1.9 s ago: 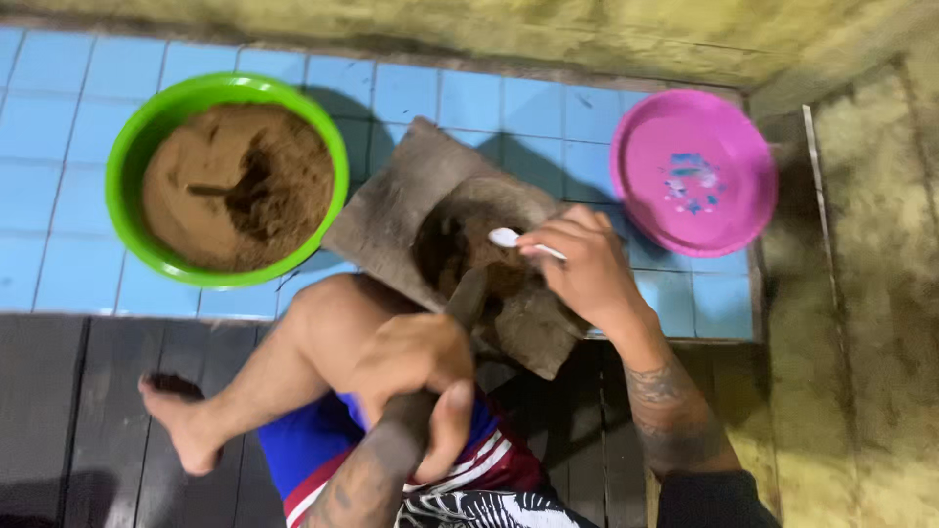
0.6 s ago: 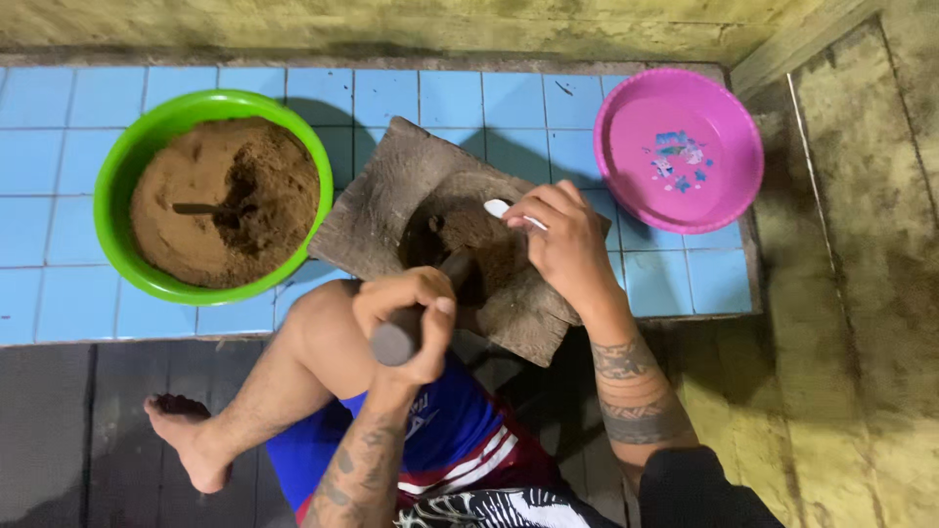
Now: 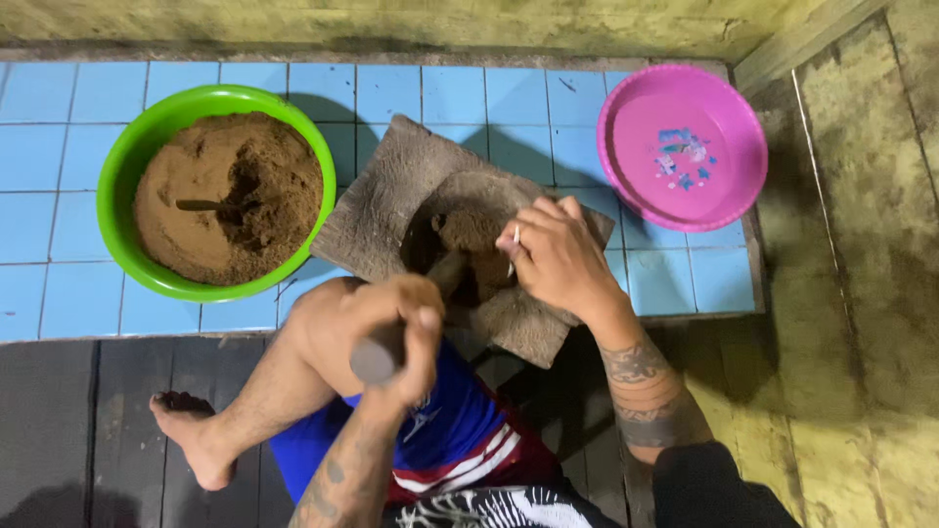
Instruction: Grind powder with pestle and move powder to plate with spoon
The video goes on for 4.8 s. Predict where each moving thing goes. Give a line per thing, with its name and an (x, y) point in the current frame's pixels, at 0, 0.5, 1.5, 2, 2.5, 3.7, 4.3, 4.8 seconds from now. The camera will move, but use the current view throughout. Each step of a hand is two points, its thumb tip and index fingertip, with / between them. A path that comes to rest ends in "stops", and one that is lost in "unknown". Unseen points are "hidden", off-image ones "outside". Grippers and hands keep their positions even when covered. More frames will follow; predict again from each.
dark wooden pestle: (411, 314) (438, 327) (405, 299) (406, 302) (414, 298) (449, 344) (430, 321) (433, 321)
white plastic spoon: (514, 249) (521, 247) (511, 250) (511, 249) (517, 241) (508, 228) (479, 226) (462, 211)
left hand: (428, 310)/(428, 339) (467, 326)/(461, 360) (423, 280)/(421, 313) (409, 337)/(407, 328) (406, 338)/(416, 325) (485, 354)/(480, 384) (461, 327)/(454, 357) (465, 327)/(452, 354)
right hand: (498, 243)/(514, 249) (493, 244)/(511, 257) (480, 252)/(500, 256) (487, 254)/(491, 252) (505, 235)/(515, 241) (502, 228)/(499, 225) (471, 223)/(469, 224) (443, 207)/(456, 212)

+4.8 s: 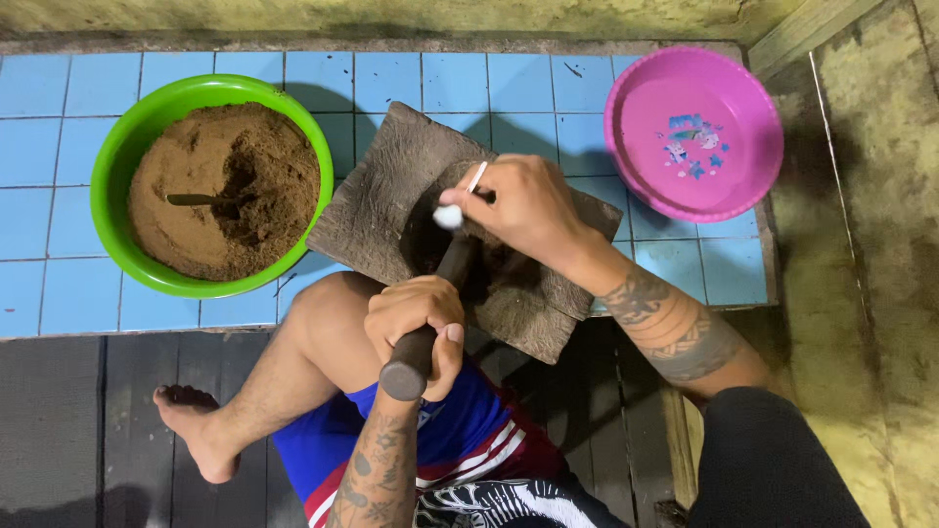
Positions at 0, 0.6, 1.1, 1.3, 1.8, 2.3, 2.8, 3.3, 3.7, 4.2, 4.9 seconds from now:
dark wooden pestle: (431, 312) (414, 301) (409, 303) (409, 303) (410, 298) (409, 300) (408, 302) (408, 302) (408, 299) (383, 201) (391, 267)
white plastic spoon: (462, 197) (460, 192) (450, 203) (461, 188) (506, 202) (525, 201) (502, 247) (518, 224) (515, 238) (469, 265) (521, 238)
left hand: (464, 318)/(452, 346) (439, 304)/(426, 332) (431, 308)/(424, 340) (433, 306)/(424, 336) (436, 300)/(423, 329) (434, 301)/(422, 331) (433, 303)/(421, 332) (431, 303)/(419, 332) (435, 298)/(423, 328) (397, 158)/(388, 188) (399, 248)/(399, 276)
right hand: (443, 193)/(456, 198) (445, 188)/(460, 199) (437, 205)/(452, 215) (451, 178)/(463, 189) (499, 200)/(500, 202) (516, 192)/(532, 197) (480, 242)/(492, 245) (503, 220)/(520, 223) (502, 229)/(518, 236) (445, 265)/(463, 262) (504, 232)/(519, 233)

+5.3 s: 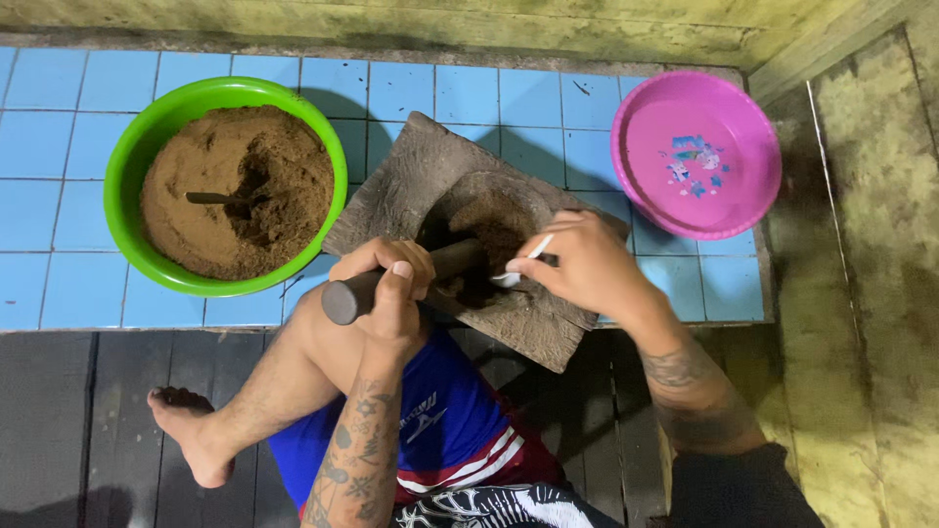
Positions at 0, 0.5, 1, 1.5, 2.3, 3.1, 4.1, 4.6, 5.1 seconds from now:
dark wooden pestle: (406, 277) (405, 276) (402, 277) (405, 278) (462, 296) (446, 315) (454, 317) (445, 300) (433, 297)
white plastic spoon: (524, 263) (531, 243) (521, 230) (527, 262) (527, 218) (539, 209) (528, 214) (530, 211) (535, 204)
left hand: (410, 259)/(410, 289) (408, 265)/(406, 291) (408, 266)/(408, 289) (408, 266)/(408, 291) (505, 290)/(489, 317) (483, 304)/(473, 339) (494, 329)/(475, 358) (478, 295)/(462, 328) (469, 289)/(452, 328)
right hand: (508, 259)/(514, 260) (519, 237)/(534, 245) (514, 230)/(523, 233) (527, 261)/(521, 265) (528, 209)/(525, 207) (540, 206)/(526, 211) (535, 208)/(532, 211) (530, 206)/(529, 211) (534, 193)/(535, 202)

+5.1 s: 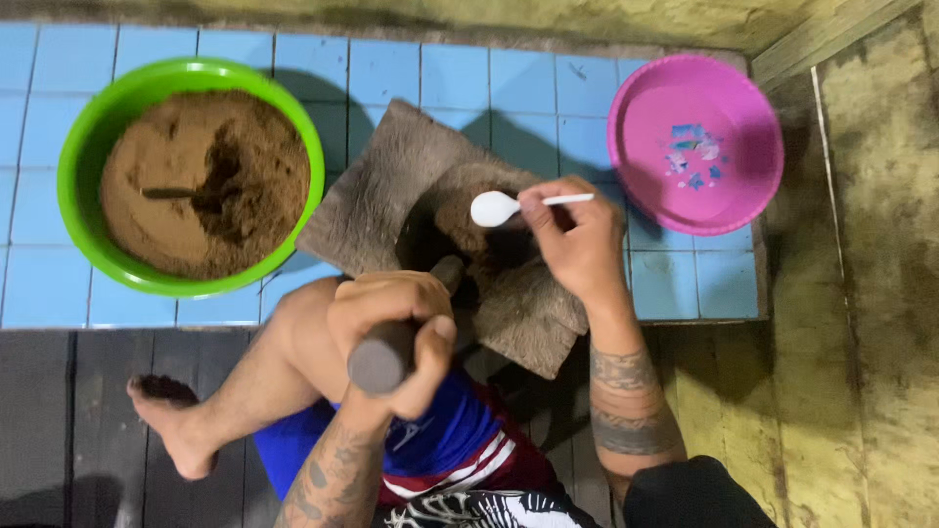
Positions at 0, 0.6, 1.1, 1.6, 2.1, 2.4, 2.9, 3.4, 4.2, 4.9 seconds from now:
dark wooden pestle: (409, 317) (414, 355) (411, 367) (406, 369) (407, 370) (435, 333) (433, 323) (458, 342) (429, 427) (436, 336)
white plastic spoon: (525, 204) (539, 209) (515, 217) (501, 228) (498, 229) (503, 223) (491, 235) (501, 229) (524, 216) (510, 229)
left hand: (449, 309)/(431, 350) (457, 339)/(447, 387) (446, 374)/(428, 402) (446, 371)/(422, 404) (436, 392)/(428, 412) (474, 330)/(462, 367) (465, 319)/(454, 349) (488, 334)/(479, 363) (473, 453)/(440, 475) (469, 320)/(455, 350)
right hand: (525, 193)/(525, 201) (547, 199)/(528, 198) (514, 222)/(505, 216) (500, 242)/(486, 227) (497, 237)/(496, 231) (505, 230)/(496, 225) (497, 244)/(485, 239) (505, 233)/(496, 239) (545, 227)/(520, 229) (508, 233)/(506, 235)

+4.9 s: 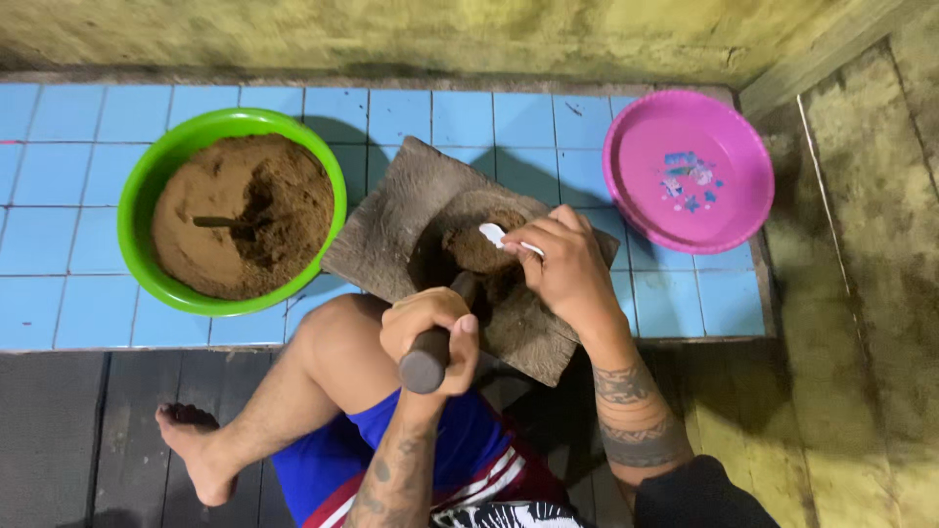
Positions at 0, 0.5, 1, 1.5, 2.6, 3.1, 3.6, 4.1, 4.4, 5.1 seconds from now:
dark wooden pestle: (442, 326) (442, 326) (482, 162) (462, 239) (423, 344) (394, 356) (422, 341) (421, 347) (417, 320) (431, 351)
white plastic spoon: (511, 242) (515, 233) (532, 219) (545, 220) (503, 247) (504, 241) (518, 247) (506, 248) (535, 225) (533, 233)
left hand: (469, 310)/(458, 340) (480, 307)/(467, 344) (505, 153)/(489, 141) (478, 224)/(479, 224) (459, 323)/(452, 360) (431, 332)/(418, 385) (453, 325)/(443, 370) (469, 345)/(437, 375) (442, 300)/(428, 339) (480, 349)/(447, 380)
right hand: (509, 246)/(508, 248) (513, 233)/(511, 234) (507, 223)/(497, 219) (524, 224)/(516, 220) (508, 256)/(501, 260) (504, 239)/(501, 251) (512, 244)/(516, 255) (512, 247)/(505, 254) (546, 220)/(533, 226) (547, 244)/(531, 243)

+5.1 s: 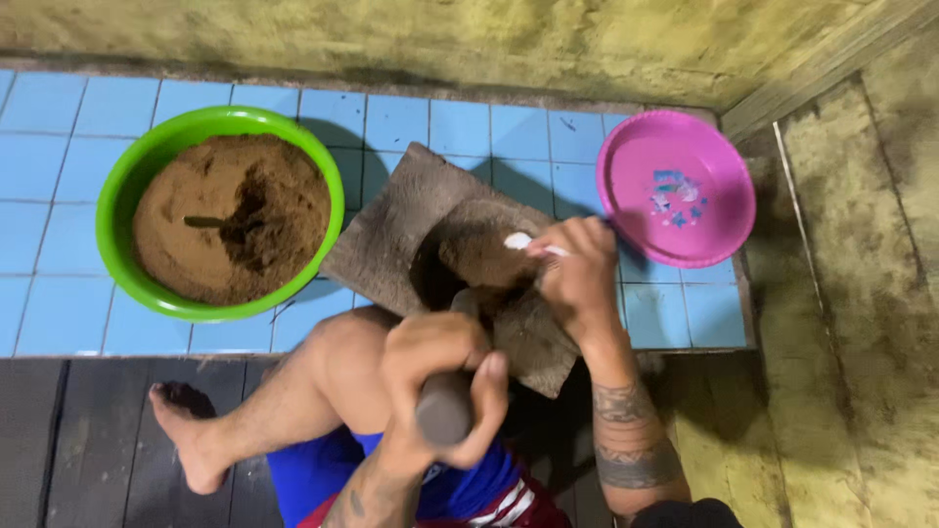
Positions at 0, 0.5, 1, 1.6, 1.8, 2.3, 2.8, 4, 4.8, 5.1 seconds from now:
dark wooden pestle: (453, 361) (464, 361) (416, 329) (429, 371) (433, 387) (446, 383) (443, 384) (426, 336) stops
white plastic spoon: (536, 245) (519, 250) (518, 241) (505, 262) (511, 245) (519, 245) (508, 248) (516, 244) (545, 255) (496, 263)
left hand: (504, 359)/(469, 391) (518, 364)/(483, 400) (457, 307)/(441, 347) (457, 362)/(452, 408) (486, 371)/(467, 397) (493, 387)/(469, 405) (490, 392)/(462, 423) (455, 317)/(443, 350) stops
right hand: (550, 256)/(533, 255) (523, 261)/(513, 264) (528, 253)/(506, 241) (506, 265)/(501, 273) (508, 247)/(501, 251) (541, 249)/(518, 250) (512, 248)/(503, 252) (516, 238)/(509, 242) (533, 239)/(540, 255) (489, 259)/(498, 267)

